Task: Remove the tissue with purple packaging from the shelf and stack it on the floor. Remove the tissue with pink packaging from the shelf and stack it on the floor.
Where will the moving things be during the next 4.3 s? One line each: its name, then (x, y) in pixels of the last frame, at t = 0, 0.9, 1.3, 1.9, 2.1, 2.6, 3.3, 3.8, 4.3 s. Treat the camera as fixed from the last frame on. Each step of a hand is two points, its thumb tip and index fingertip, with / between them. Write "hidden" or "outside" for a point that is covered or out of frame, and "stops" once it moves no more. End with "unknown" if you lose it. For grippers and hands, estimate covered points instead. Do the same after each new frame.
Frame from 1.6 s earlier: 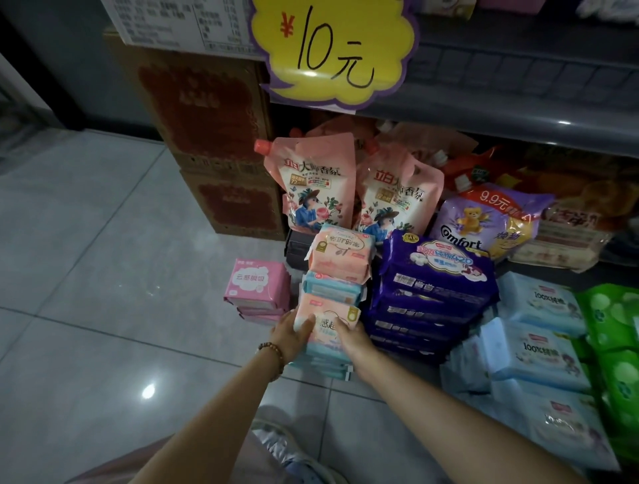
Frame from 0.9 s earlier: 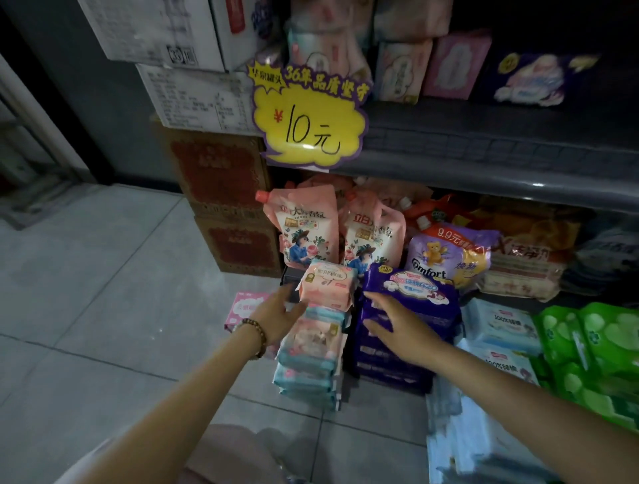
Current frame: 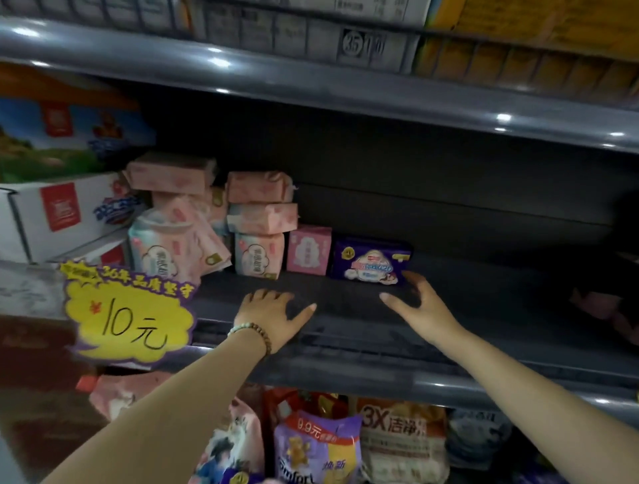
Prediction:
purple tissue pack: (371, 262) (369, 263) (375, 273) (351, 355) (295, 453) (278, 483) stops
left hand: (313, 306)/(296, 289) (316, 311)/(302, 304) (315, 310)/(300, 304) (293, 331)/(296, 333) (240, 461)/(229, 422) (234, 476)/(231, 477) (231, 430)/(233, 388) (272, 290)/(256, 261) (277, 300)/(267, 278)
right hand: (380, 292)/(398, 268) (380, 264)/(407, 265) (382, 273)/(406, 265) (396, 351)/(381, 350) (343, 449)/(328, 452) outside (301, 475)/(318, 415) (299, 300)/(319, 266) (293, 249)/(330, 233)

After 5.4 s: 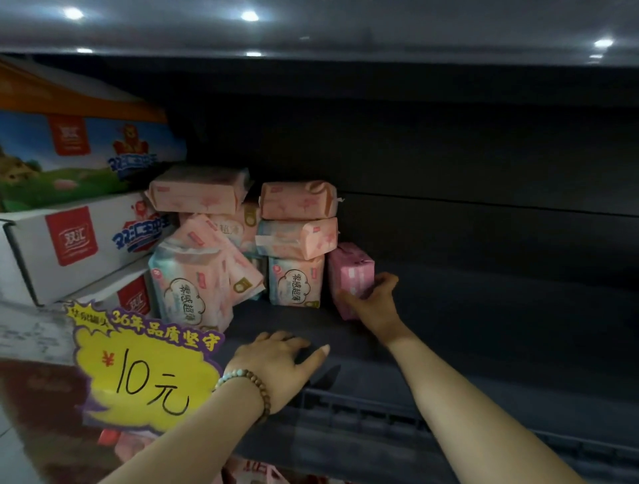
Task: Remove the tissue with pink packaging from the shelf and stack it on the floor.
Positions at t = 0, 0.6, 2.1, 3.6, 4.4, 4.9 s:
small bright pink tissue pack: (351, 280) (417, 329) outside hidden hidden hidden
pink and blue tissue pack: (190, 289) (190, 289) hidden (197, 279) (299, 324) (313, 325)
pink and blue tissue pack: (230, 261) (230, 261) hidden (202, 233) (350, 330) (365, 316)
left hand: (327, 347)/(313, 339) (336, 326)/(326, 312) outside (168, 241)/(167, 233) (289, 317)/(270, 302) (295, 319)/(278, 313)
right hand: (338, 292)/(370, 277) (449, 304)/(439, 302) outside (168, 297)/(228, 241) (332, 299)/(351, 286) (318, 342)/(377, 297)

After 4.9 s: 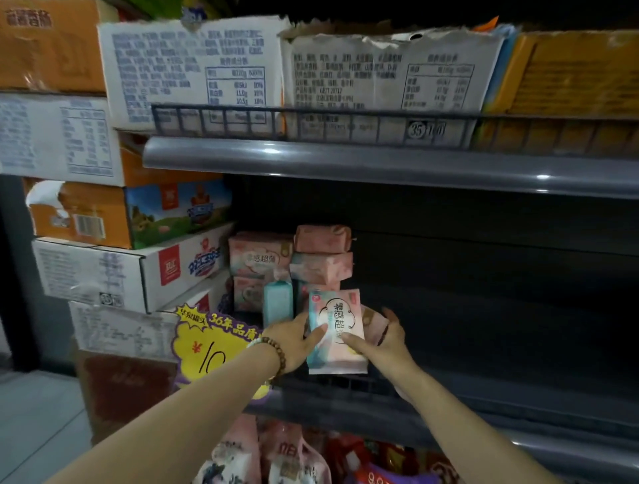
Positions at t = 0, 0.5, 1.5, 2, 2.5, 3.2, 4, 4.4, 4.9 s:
pink and blue tissue pack: (335, 330) (358, 329) (398, 307) outside outside outside outside outside outside
pink and blue tissue pack: (372, 325) (369, 325) (363, 325) outside outside outside outside outside hidden
left hand: (325, 324)/(310, 322) (344, 320)/(317, 300) (348, 308)/(339, 310) outside/(301, 442) outside outside outside outside (153, 465)/(154, 415)
right hand: (341, 340)/(381, 310) (349, 323)/(350, 318) (398, 305)/(394, 309) outside outside outside outside outside outside/(259, 420)

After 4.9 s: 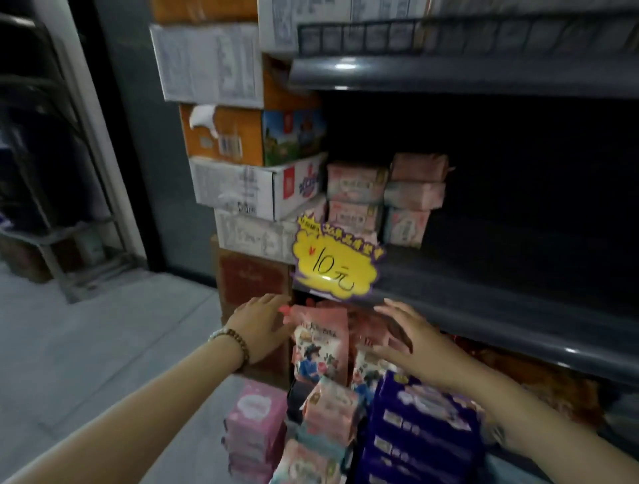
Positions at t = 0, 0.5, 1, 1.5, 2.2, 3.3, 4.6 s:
pink and blue tissue pack: (354, 236) (354, 236) (351, 238) (356, 203) outside outside hidden
left hand: (299, 319)/(291, 291) (348, 208)/(334, 205) (355, 202)/(332, 217) (332, 187)/(331, 204) outside outside (407, 184)/(391, 167)
right hand: (371, 345)/(372, 302) (376, 225)/(386, 231) (359, 225)/(369, 226) (379, 215)/(396, 177) outside outside (438, 174)/(457, 177)

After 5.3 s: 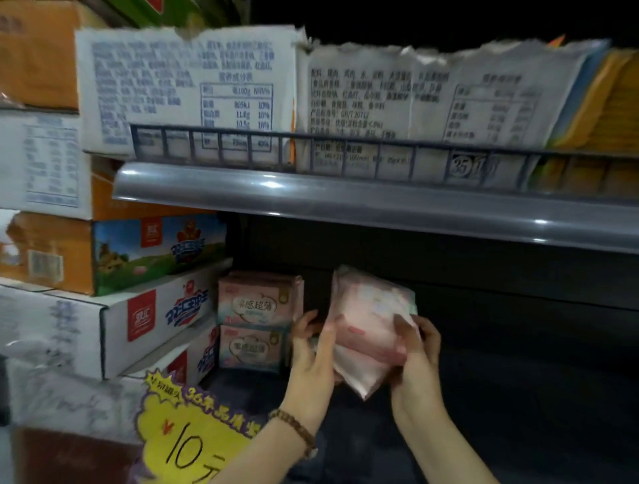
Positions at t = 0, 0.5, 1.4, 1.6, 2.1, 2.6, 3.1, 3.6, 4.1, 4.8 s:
pair of pink and blue tissue packs: (367, 329) outside hidden outside hidden outside outside outside outside outside
left hand: (341, 320)/(326, 310) outside outside outside outside unknown
right hand: (393, 319)/(406, 314) outside outside outside unknown

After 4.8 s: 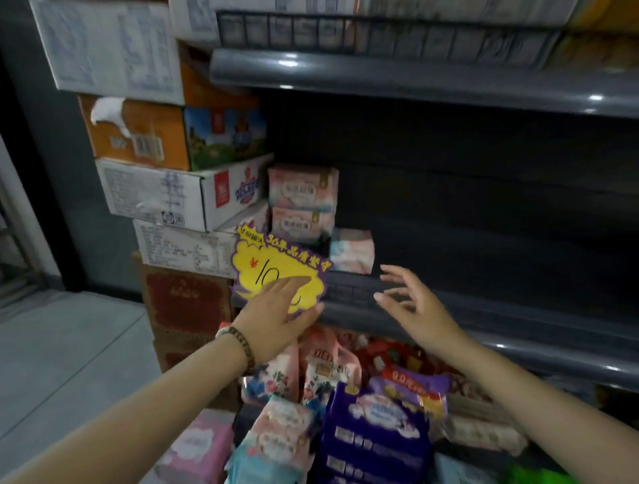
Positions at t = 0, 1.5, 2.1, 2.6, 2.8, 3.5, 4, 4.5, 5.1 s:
pink and blue tissue pack: (351, 250) (316, 319) (269, 422) (279, 420) (280, 419) (269, 411) hidden hidden hidden
left hand: (325, 304)/(313, 272) (295, 309)/(290, 325) (251, 410)/(247, 440) (266, 421)/(262, 398) (269, 424)/(265, 392) (258, 315)/(255, 284) (275, 216)/(273, 201) (282, 219)/(275, 207) (279, 219)/(274, 207)
right hand: (375, 293)/(378, 266) (336, 329)/(327, 318) (288, 426)/(284, 431) (293, 443)/(300, 416) (295, 449)/(302, 418) (323, 319)/(324, 287) (314, 216)/(346, 203) (299, 203)/(316, 198) (304, 206)/(321, 193)

